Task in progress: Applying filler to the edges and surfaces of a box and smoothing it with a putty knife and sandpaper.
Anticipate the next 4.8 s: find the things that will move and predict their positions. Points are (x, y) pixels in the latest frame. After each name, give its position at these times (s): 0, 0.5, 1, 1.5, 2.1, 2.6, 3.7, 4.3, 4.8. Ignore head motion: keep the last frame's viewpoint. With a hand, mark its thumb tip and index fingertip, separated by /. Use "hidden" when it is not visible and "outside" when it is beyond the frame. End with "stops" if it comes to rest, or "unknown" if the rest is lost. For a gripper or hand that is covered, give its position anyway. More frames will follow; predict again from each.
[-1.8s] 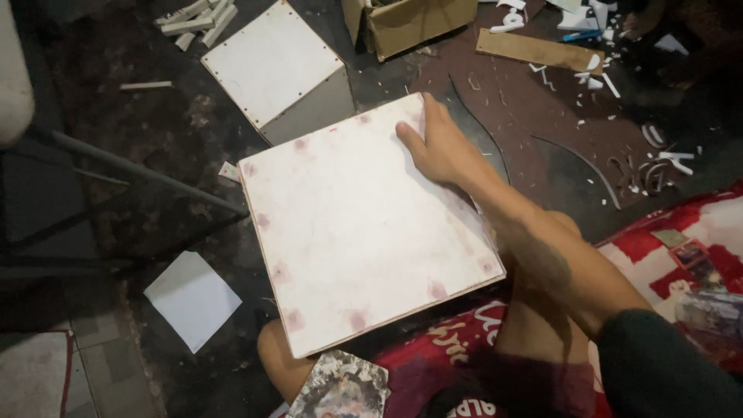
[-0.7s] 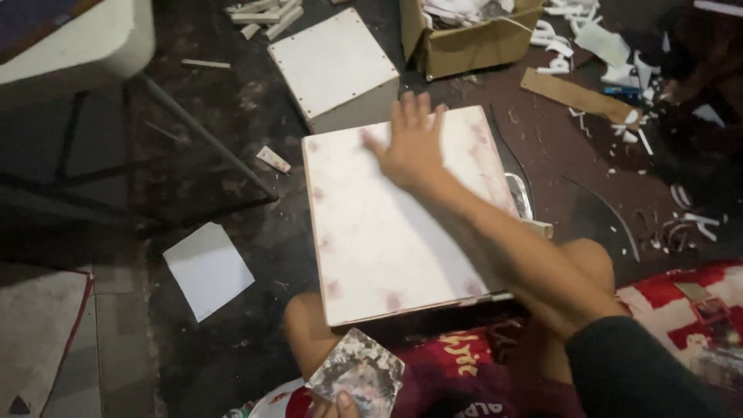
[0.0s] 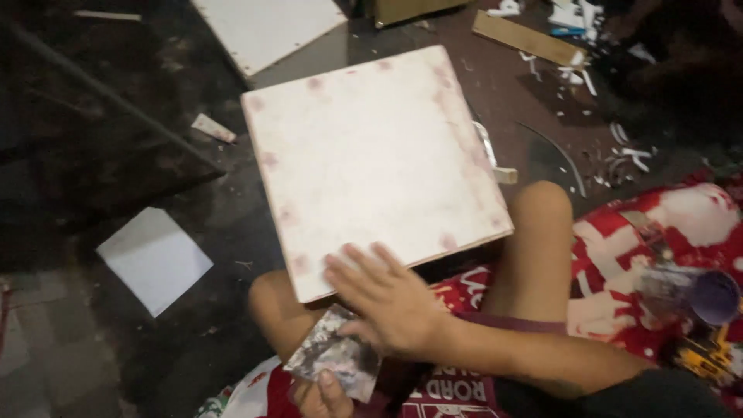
right hand: (341, 331)/(328, 270) (487, 281)/(530, 232) (443, 353)/(437, 327) (494, 216)/(508, 176) (484, 216)/(501, 182) (433, 358)/(420, 338) (465, 250)/(444, 262) (456, 233)/(465, 217) (449, 236)/(466, 215)

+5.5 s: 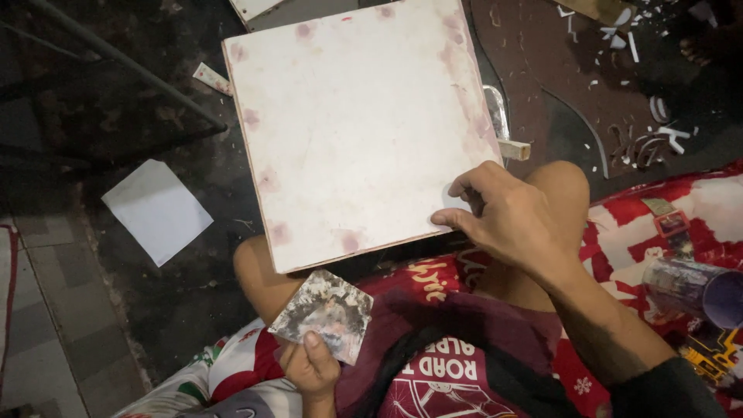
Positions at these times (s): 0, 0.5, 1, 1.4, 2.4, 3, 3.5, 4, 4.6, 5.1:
filler-crusted metal scraper: (324, 316) (320, 316) (390, 302) (463, 288) (512, 338) (472, 313) (475, 313) (478, 312) (481, 315) (475, 314)
smooth gray metal scraper: hidden hidden hidden (362, 318) (401, 287) (405, 258) (412, 258) (416, 261) (411, 257) (413, 255)
right hand: (442, 219)/(462, 196) (466, 288)/(470, 311) (422, 315)/(427, 252) (487, 286)/(476, 276) (475, 280)/(455, 262) (428, 253)/(446, 286) (435, 254)/(451, 286) (437, 255)/(456, 288) (436, 256)/(455, 291) (433, 255)/(415, 266)

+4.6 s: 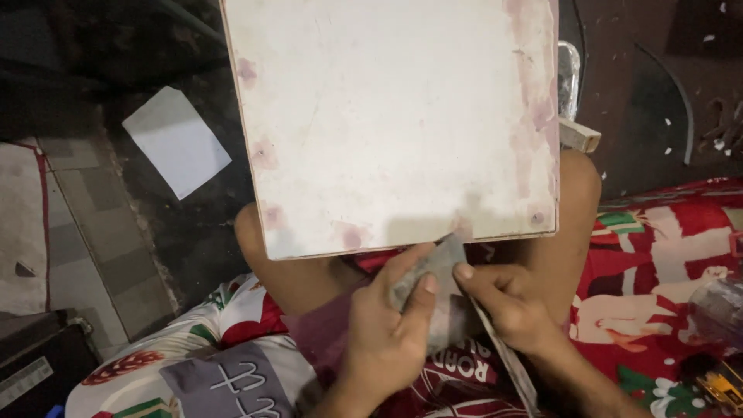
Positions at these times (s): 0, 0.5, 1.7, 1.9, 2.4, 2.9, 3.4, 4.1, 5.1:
filler-crusted metal scraper: (505, 355) (498, 354) (500, 360) (502, 360) (498, 379) (499, 363) (507, 359) (498, 382) (477, 372)
smooth gray metal scraper: (435, 290) (438, 289) (432, 292) (438, 293) (427, 308) (429, 293) (436, 290) (425, 312) (374, 317)
left hand: (431, 290)/(431, 253) (428, 285)/(429, 249) (427, 282)/(433, 252) (430, 280)/(435, 250) (422, 307)/(425, 269) (424, 288)/(429, 254) (427, 288)/(428, 255) (418, 311)/(419, 274) (367, 323)/(368, 287)
right hand: (467, 274)/(480, 317) (463, 273)/(439, 278) (461, 275)/(438, 265) (466, 272)/(443, 264) (464, 290)/(446, 275) (460, 274)/(444, 260) (463, 272)/(443, 265) (458, 295)/(441, 284) (434, 289)/(433, 303)

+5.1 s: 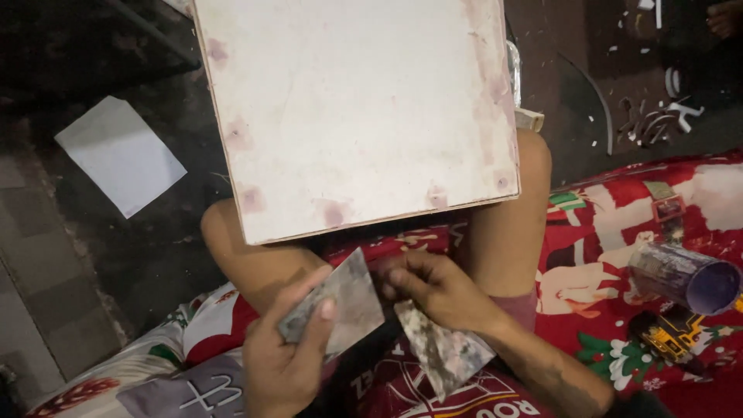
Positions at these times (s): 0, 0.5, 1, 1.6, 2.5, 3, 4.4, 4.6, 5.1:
filler-crusted metal scraper: (445, 348) (442, 352) (390, 352) (439, 336) (442, 339) (443, 333) (461, 330) (450, 342) (462, 338)
smooth gray metal scraper: (337, 308) (358, 292) (310, 284) (370, 261) (382, 260) (384, 259) (400, 252) (390, 259) (416, 253)
left hand: (330, 314)/(327, 278) (357, 300)/(353, 282) (311, 293)/(304, 275) (374, 267)/(367, 246) (381, 269)/(377, 261) (382, 270)/(376, 258) (404, 271)/(404, 258) (393, 272)/(388, 265) (419, 263)/(415, 255)
right hand: (394, 275)/(395, 290) (392, 282)/(407, 310) (341, 275)/(365, 311) (400, 251)/(401, 276) (410, 255)/(415, 285) (410, 255)/(407, 284) (433, 261)/(434, 285) (420, 262)/(413, 288) (441, 255)/(432, 276)

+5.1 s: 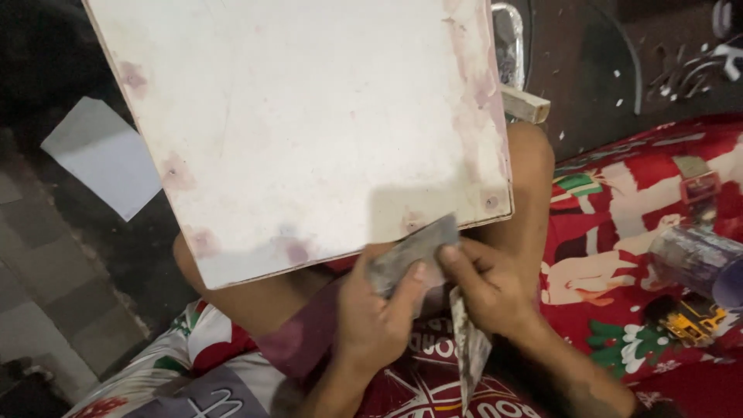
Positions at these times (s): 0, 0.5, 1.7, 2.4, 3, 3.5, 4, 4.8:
white box with pink filler patches: (313, 130) (313, 130) (313, 130) (305, 69) (303, 55) stops
filler-crusted metal scraper: (469, 346) (505, 343) (495, 288) (491, 297) (425, 324) (436, 329) (405, 367) (474, 315)
smooth gray metal scraper: (416, 262) (348, 291) (330, 278) (321, 285) (307, 302) (349, 311) (300, 346) (274, 309)
left hand: (418, 275)/(415, 263) (344, 303)/(340, 290) (326, 287)/(322, 270) (317, 297)/(309, 279) (303, 310)/(297, 296) (351, 322)/(349, 311) (318, 365)/(283, 340) (261, 335)/(238, 316)
right hand: (447, 255)/(437, 275) (499, 250)/(494, 236) (500, 217)/(507, 191) (513, 233)/(502, 222) (396, 260)/(395, 261) (378, 282)/(369, 275) (344, 316)/(330, 296) (472, 235)/(429, 277)

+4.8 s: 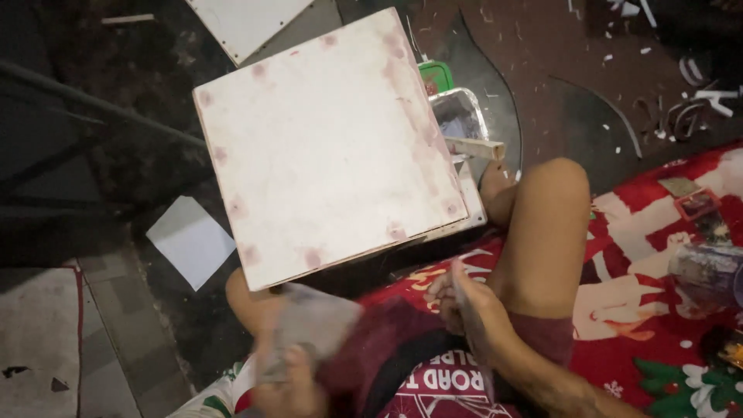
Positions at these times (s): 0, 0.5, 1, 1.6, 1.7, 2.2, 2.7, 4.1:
filler-crusted metal scraper: (474, 331) (507, 301) (511, 200) (501, 192) (500, 188) (492, 187) (489, 186) (526, 178)
smooth gray metal scraper: (308, 329) (342, 327) (318, 340) (251, 208) (258, 198) (281, 189) (281, 202) (315, 142)
wooden mixing stick: (475, 147) (475, 147) (465, 143) (459, 141) (459, 137) (458, 140) (459, 131) (479, 123)
left hand: (297, 348)/(280, 333) (331, 351)/(326, 333) (303, 352)/(307, 345) (219, 213)/(235, 209) (225, 203)/(240, 202) (263, 194)/(278, 209) (271, 205)/(283, 212) (307, 151)/(319, 155)
right hand: (460, 261)/(432, 301) (500, 234)/(473, 250) (489, 158)/(514, 133) (472, 154)/(478, 144) (473, 150)/(478, 141) (470, 148)/(477, 132) (479, 143)/(475, 126) (492, 132)/(507, 124)

